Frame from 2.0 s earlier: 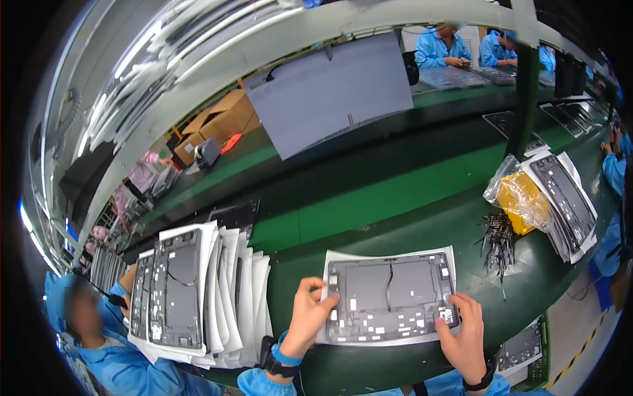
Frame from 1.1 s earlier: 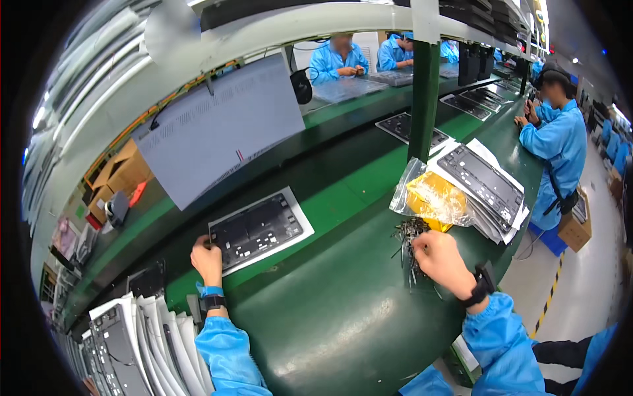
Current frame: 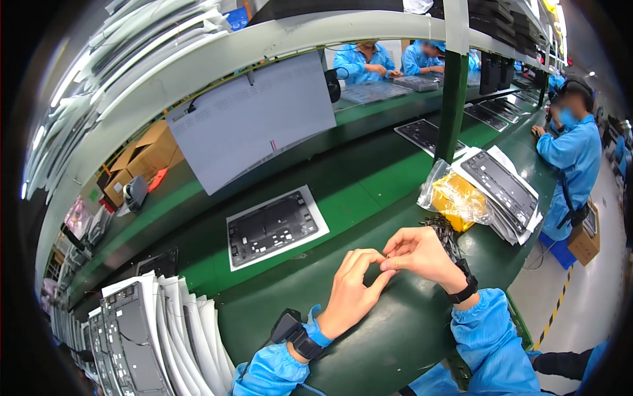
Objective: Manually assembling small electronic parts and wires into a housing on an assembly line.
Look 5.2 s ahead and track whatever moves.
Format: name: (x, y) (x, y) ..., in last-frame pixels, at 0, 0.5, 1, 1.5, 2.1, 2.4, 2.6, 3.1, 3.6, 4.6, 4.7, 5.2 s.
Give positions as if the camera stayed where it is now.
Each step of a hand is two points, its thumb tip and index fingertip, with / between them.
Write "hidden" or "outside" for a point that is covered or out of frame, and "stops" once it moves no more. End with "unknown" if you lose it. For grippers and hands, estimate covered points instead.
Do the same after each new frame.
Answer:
dark tablet housing on white sheet: (426, 137) (426, 137) (426, 137) (426, 137) (417, 146) (407, 144) (389, 155) (310, 303) (353, 352) (358, 355) stops
thin black flex cable: (384, 259) (367, 257) (355, 254) (365, 254) (423, 220) (419, 217) (416, 217) (406, 216) (360, 340) (346, 343) stops
left hand: (392, 272)/(385, 259) (365, 261)/(363, 257) (356, 258)/(356, 255) (360, 271)/(360, 263) (413, 156)/(404, 166) (408, 154)/(404, 162) (374, 157)/(370, 163) (344, 331)/(344, 319) (379, 394)/(377, 376) (325, 325)/(325, 324) stops
right hand: (384, 263)/(386, 253) (370, 259)/(367, 249) (363, 257)/(361, 251) (375, 249)/(376, 243) (420, 227)/(428, 215) (424, 222)/(432, 210) (422, 221)/(429, 212) (433, 214)/(433, 214) (353, 320)/(353, 317) (348, 323)/(348, 320) stops

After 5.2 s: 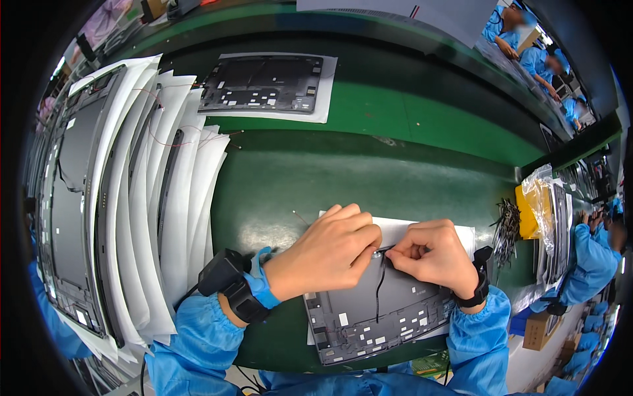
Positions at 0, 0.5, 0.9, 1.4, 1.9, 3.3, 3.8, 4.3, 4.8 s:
dark tablet housing on white sheet: (379, 302) (379, 302) (379, 302) (379, 302) (379, 302) (366, 127) (406, 104) (425, 101) (425, 101)
left hand: (370, 248)/(368, 247) (359, 259)/(373, 256) (357, 258)/(372, 256) (364, 256)/(372, 253) (371, 254)/(368, 255) (338, 92)/(339, 84) (376, 68)/(377, 66) (407, 162)/(409, 164) (439, 206)/(438, 204)
right hand: (392, 256)/(403, 254) (394, 248)/(400, 245) (393, 250)/(399, 248) (391, 249)/(400, 248) (391, 250)/(400, 250) (454, 191)/(459, 178) (435, 200)/(441, 181) (492, 209)/(490, 198) (493, 192)/(496, 182)

